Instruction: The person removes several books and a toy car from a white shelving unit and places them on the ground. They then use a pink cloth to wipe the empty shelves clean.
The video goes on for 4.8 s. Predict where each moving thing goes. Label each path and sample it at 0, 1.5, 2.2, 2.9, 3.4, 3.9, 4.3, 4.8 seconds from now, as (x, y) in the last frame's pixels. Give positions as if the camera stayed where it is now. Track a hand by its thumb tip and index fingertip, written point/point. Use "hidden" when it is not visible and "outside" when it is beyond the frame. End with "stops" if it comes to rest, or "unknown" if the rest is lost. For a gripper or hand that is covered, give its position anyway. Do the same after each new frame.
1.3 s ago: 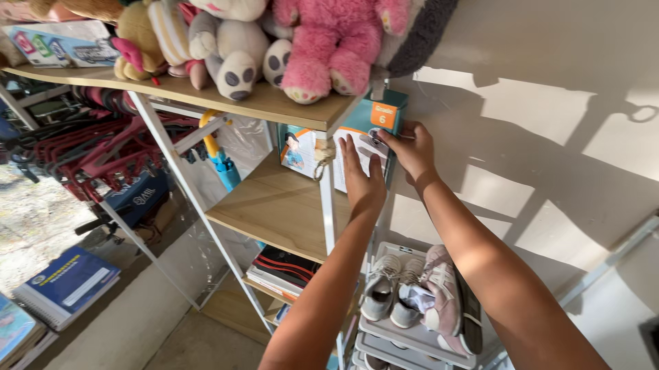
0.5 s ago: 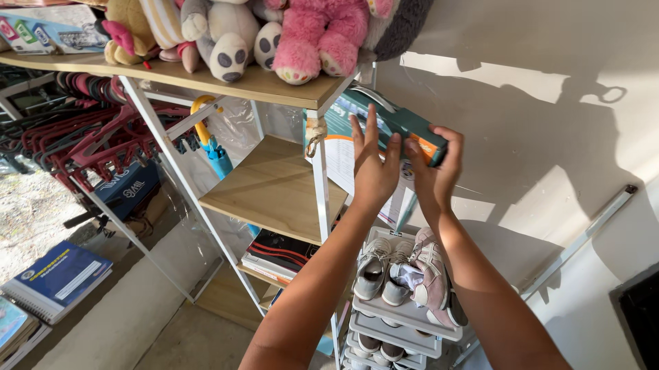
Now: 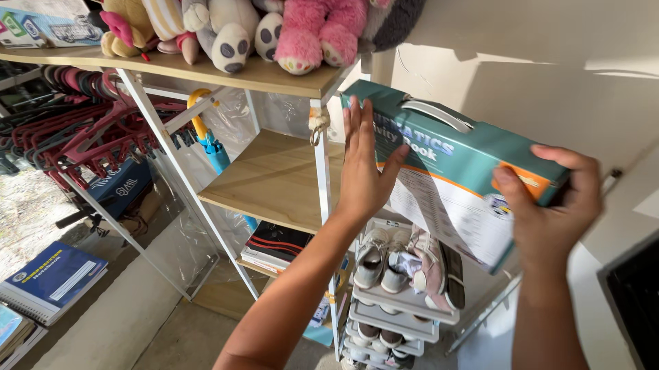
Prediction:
green Mathematics Activity Book box: (438, 175) outside outside outside (14, 295) (69, 258) (76, 261) (72, 262)
left hand: (404, 147)/(365, 103) outside outside outside outside (38, 282)/(38, 285) (51, 291)/(50, 292) (52, 286)/(45, 295)
right hand: (502, 169)/(538, 161) (64, 344)/(83, 309) outside outside/(16, 294) (51, 267)/(68, 263) (93, 243)/(112, 238) (102, 255)/(120, 237) (99, 258)/(121, 238)

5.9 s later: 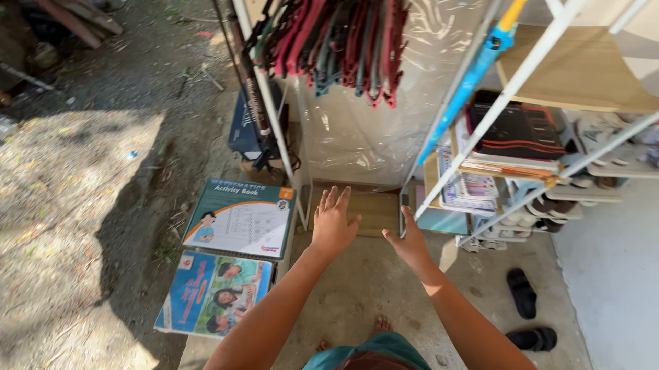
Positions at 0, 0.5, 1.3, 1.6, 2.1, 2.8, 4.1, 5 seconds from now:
stack of books with black accessories gift box: (512, 132) (512, 132) (512, 132) (537, 136) (517, 142) (524, 145) (545, 178) (440, 366)
left hand: (358, 219)/(347, 186) (492, 218)/(487, 185) (536, 168)/(517, 145) (510, 152)/(493, 138) (494, 138)/(474, 148) (507, 146)/(484, 159) (517, 194)/(501, 200) outside
right hand: (384, 231)/(405, 205) (498, 235)/(522, 213) (568, 181)/(585, 164) (561, 163)/(570, 150) (560, 145)/(557, 154) (566, 154)/(549, 167) (590, 194)/(568, 194) (489, 339)/(465, 326)

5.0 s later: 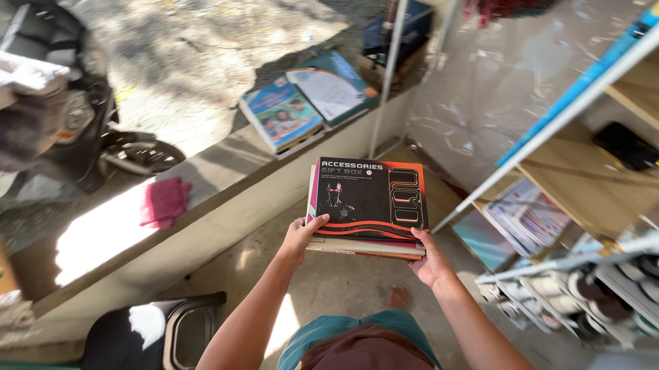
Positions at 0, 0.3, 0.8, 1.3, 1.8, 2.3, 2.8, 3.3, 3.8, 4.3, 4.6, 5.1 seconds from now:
stack of books with black accessories gift box: (368, 206) (301, 195) (279, 147) (274, 118) (248, 131) (249, 147) (255, 149) (244, 132) (237, 135) (237, 135) hidden hidden
left hand: (324, 217)/(322, 220) (253, 213)/(260, 217) (237, 154)/(245, 163) (234, 118)/(241, 128) (210, 131)/(216, 137) (214, 147)/(220, 153) (226, 153)/(228, 161) (231, 119)/(210, 100) (294, 108)/(299, 80) (396, 139)/(414, 111) (482, 168)/(505, 148) (584, 183)/(610, 169)
right hand: (416, 231)/(409, 226) (343, 209)/(341, 208) (315, 145)/(314, 151) (304, 110)/(304, 119) (275, 111)/(274, 125) (272, 121)/(273, 133) (276, 126)/(280, 133) (279, 128)/(298, 124) (324, 134)/(349, 122) (406, 164)/(439, 154) (486, 199)/(524, 187) (580, 202)/(616, 185)

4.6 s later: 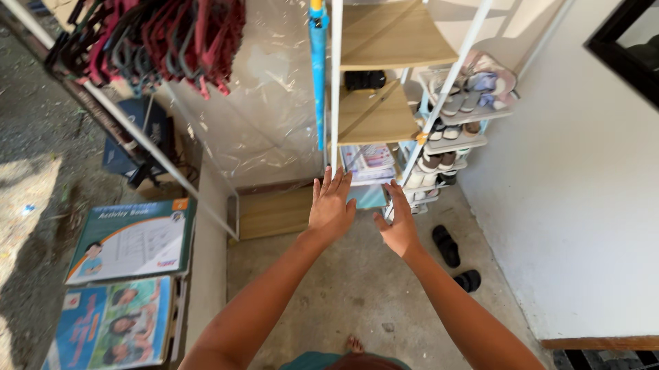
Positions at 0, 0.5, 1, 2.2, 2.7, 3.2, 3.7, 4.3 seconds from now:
gold toy car: (364, 79) hidden hidden (360, 92) (366, 97) (382, 104) (391, 107) (368, 76)
left hand: (352, 201)/(348, 173) (395, 133)/(395, 112) (378, 114)/(379, 100) (355, 95)/(360, 95) (367, 120)/(356, 114) (359, 124)/(362, 124) (358, 103)/(368, 118) (325, 80)/(329, 93)
right hand: (376, 214)/(387, 183) (408, 148)/(411, 121) (392, 116)/(391, 102) (369, 91)/(379, 81) (379, 102)/(385, 92) (397, 112)/(403, 104) (418, 110)/(420, 102) (396, 89)/(400, 58)

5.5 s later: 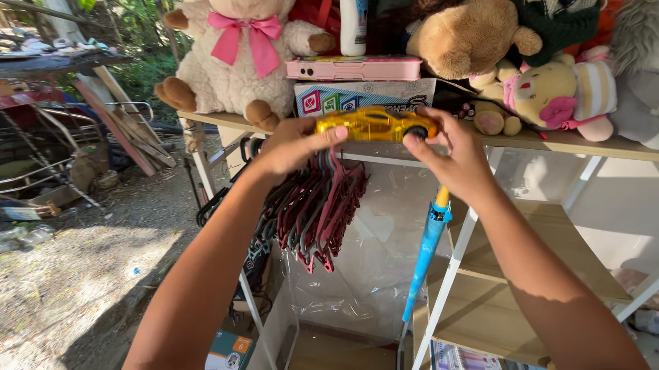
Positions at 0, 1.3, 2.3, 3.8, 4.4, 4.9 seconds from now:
gold toy car: (377, 125) (350, 121) (349, 121) (359, 112) stops
left hand: (339, 134)/(331, 134) (315, 105)/(306, 108) (345, 132)/(335, 111) (440, 128)/(468, 144) (449, 120)/(452, 110) (444, 129)/(447, 117)
right hand: (406, 141)/(419, 108) (391, 138)/(386, 106) (379, 132)/(391, 112) (441, 164)/(444, 152) (450, 124)/(453, 117) (449, 135)/(449, 127)

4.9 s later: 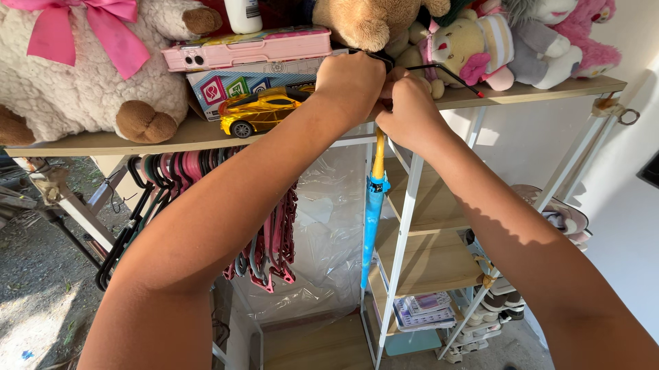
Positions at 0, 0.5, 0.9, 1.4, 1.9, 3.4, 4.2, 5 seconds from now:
gold toy car: (266, 111) (266, 111) (282, 112) (290, 104) (283, 111) hidden hidden hidden
left hand: (365, 106)/(365, 91) (326, 115)/(325, 86) (272, 130)/(272, 87) (274, 132)/(264, 75) (280, 154)/(260, 102) outside/(525, 334) (461, 331)/(447, 312) (419, 322)/(405, 318)
right hand: (373, 111)/(370, 102) (363, 107)/(359, 97) (353, 105)/(353, 96) (357, 108)/(356, 91) (338, 147)/(345, 99) outside/(594, 337) (490, 333)/(489, 309) (443, 319)/(448, 303)

